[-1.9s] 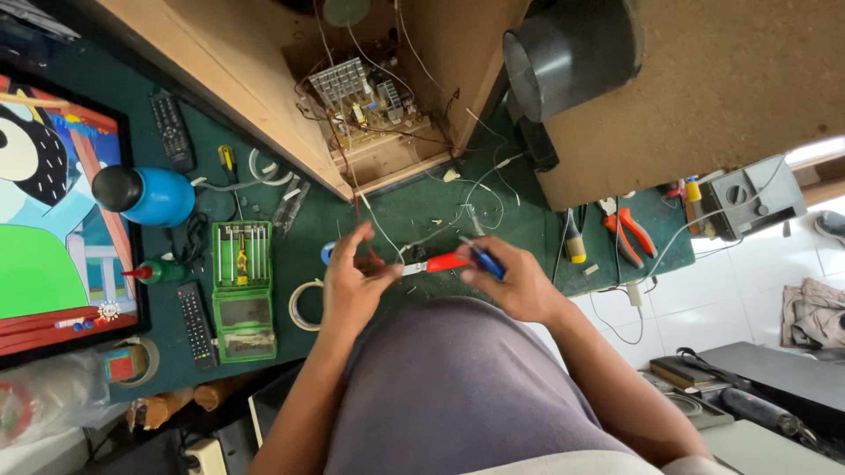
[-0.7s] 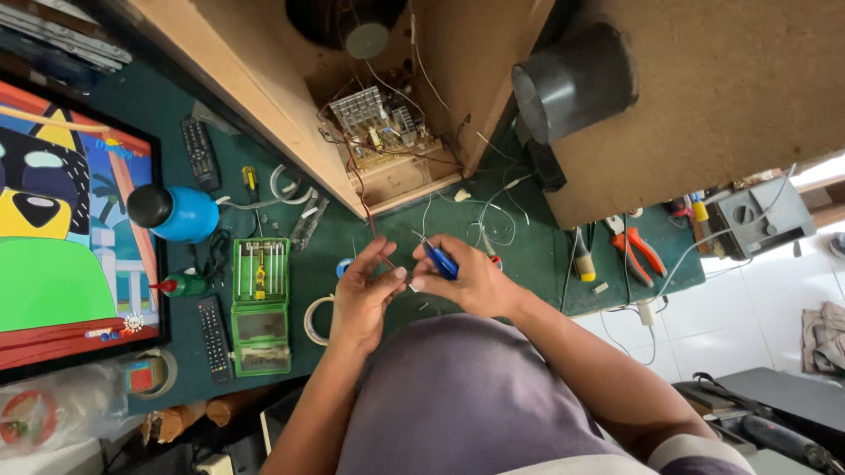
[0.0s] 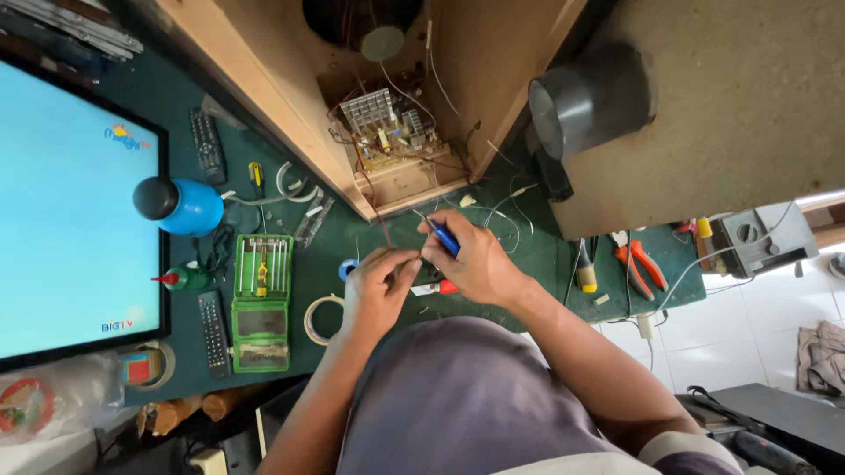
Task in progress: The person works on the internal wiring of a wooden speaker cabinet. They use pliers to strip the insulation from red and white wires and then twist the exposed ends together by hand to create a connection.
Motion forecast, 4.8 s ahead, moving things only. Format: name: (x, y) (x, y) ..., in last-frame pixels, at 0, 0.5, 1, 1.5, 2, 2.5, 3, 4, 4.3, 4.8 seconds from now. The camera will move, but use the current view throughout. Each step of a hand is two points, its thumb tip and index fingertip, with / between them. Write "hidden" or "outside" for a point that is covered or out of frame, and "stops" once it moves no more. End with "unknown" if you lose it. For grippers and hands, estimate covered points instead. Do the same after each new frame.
blue-handled cutting pliers: (441, 235) (441, 268) (439, 255) stops
left hand: (418, 263)/(419, 258) (398, 250)/(394, 243) (407, 253)/(402, 244) (403, 254)/(401, 247) (400, 250)/(399, 246) (399, 251)/(400, 248) (400, 248)/(400, 247) (399, 246)/(403, 248) stops
right hand: (426, 254)/(427, 225) (429, 277)/(443, 263) (422, 261)/(443, 272) stops

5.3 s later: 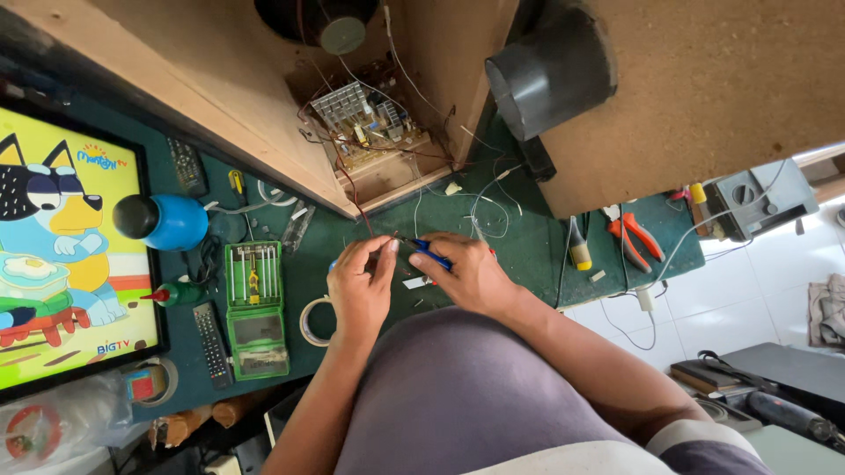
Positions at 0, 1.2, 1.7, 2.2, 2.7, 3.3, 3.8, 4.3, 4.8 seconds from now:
blue-handled cutting pliers: (430, 252) (433, 253) (442, 252) (454, 238) (447, 231) (430, 248) stops
left hand: (392, 243)/(391, 240) (400, 237)/(398, 236) (423, 235)/(405, 237) (425, 228)/(404, 231) (404, 242)/(388, 241) (390, 237)/(386, 231) stops
right hand: (417, 259)/(439, 271) (420, 255)/(441, 270) (424, 245)/(431, 274) (435, 237)/(434, 251) (425, 236)/(428, 247) (416, 253)/(431, 265) stops

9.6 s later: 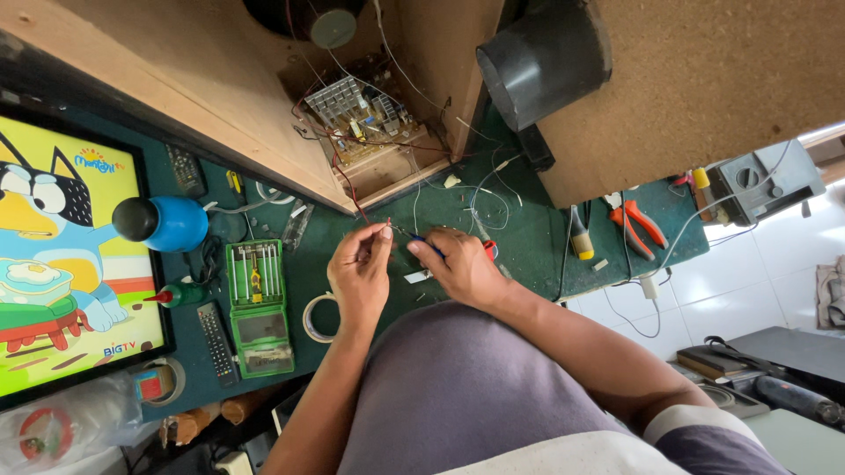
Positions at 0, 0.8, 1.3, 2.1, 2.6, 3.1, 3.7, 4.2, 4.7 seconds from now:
blue-handled cutting pliers: (426, 244) (428, 241) (436, 245) (506, 237) (499, 274) stops
red and black circuit board wire: (360, 210) (362, 210) (357, 205) (364, 204) (359, 207) (346, 217) (338, 204) (335, 201) (343, 157)
left hand: (387, 233)/(386, 227) (388, 232)/(388, 230) (404, 228)/(396, 224) (405, 233)/(403, 232) (410, 242)/(410, 240) (403, 242)/(412, 238) (385, 227)/(395, 217) (377, 206)/(391, 198) (359, 173)/(369, 163)
right hand: (413, 245)/(430, 262) (413, 245)/(428, 258) (417, 241)/(430, 264) (500, 241)/(512, 232) (419, 243)/(416, 234) (415, 238)/(414, 234) (294, 85)/(268, 48) (312, 6)/outside (358, 74)/(350, 66)

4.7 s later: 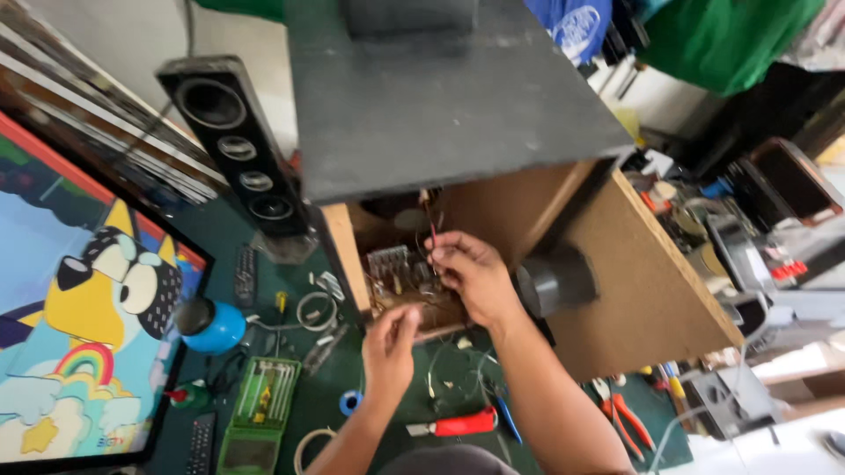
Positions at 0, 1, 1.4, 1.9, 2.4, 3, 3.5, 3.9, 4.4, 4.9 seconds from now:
red and black circuit board wire: (403, 302) (418, 240) (422, 246) stops
red speaker lead wire: (432, 224) (453, 214) (443, 215) (438, 211) (439, 223) (443, 230) (431, 230) stops
left hand: (413, 316)/(419, 311) (414, 244)/(410, 239) (417, 251)/(425, 240) (416, 256)/(414, 251) (431, 260)/(424, 253) (420, 252)/(419, 245) (412, 244)/(412, 237) (411, 244)/(411, 238) (421, 255)/(420, 247) (419, 254)/(417, 247)
right hand: (435, 253)/(431, 247) (436, 235)/(435, 226) (431, 235)/(432, 226) (437, 237)/(435, 225) (442, 240)/(439, 235) (438, 251)/(436, 245) (427, 247)/(426, 241) stops

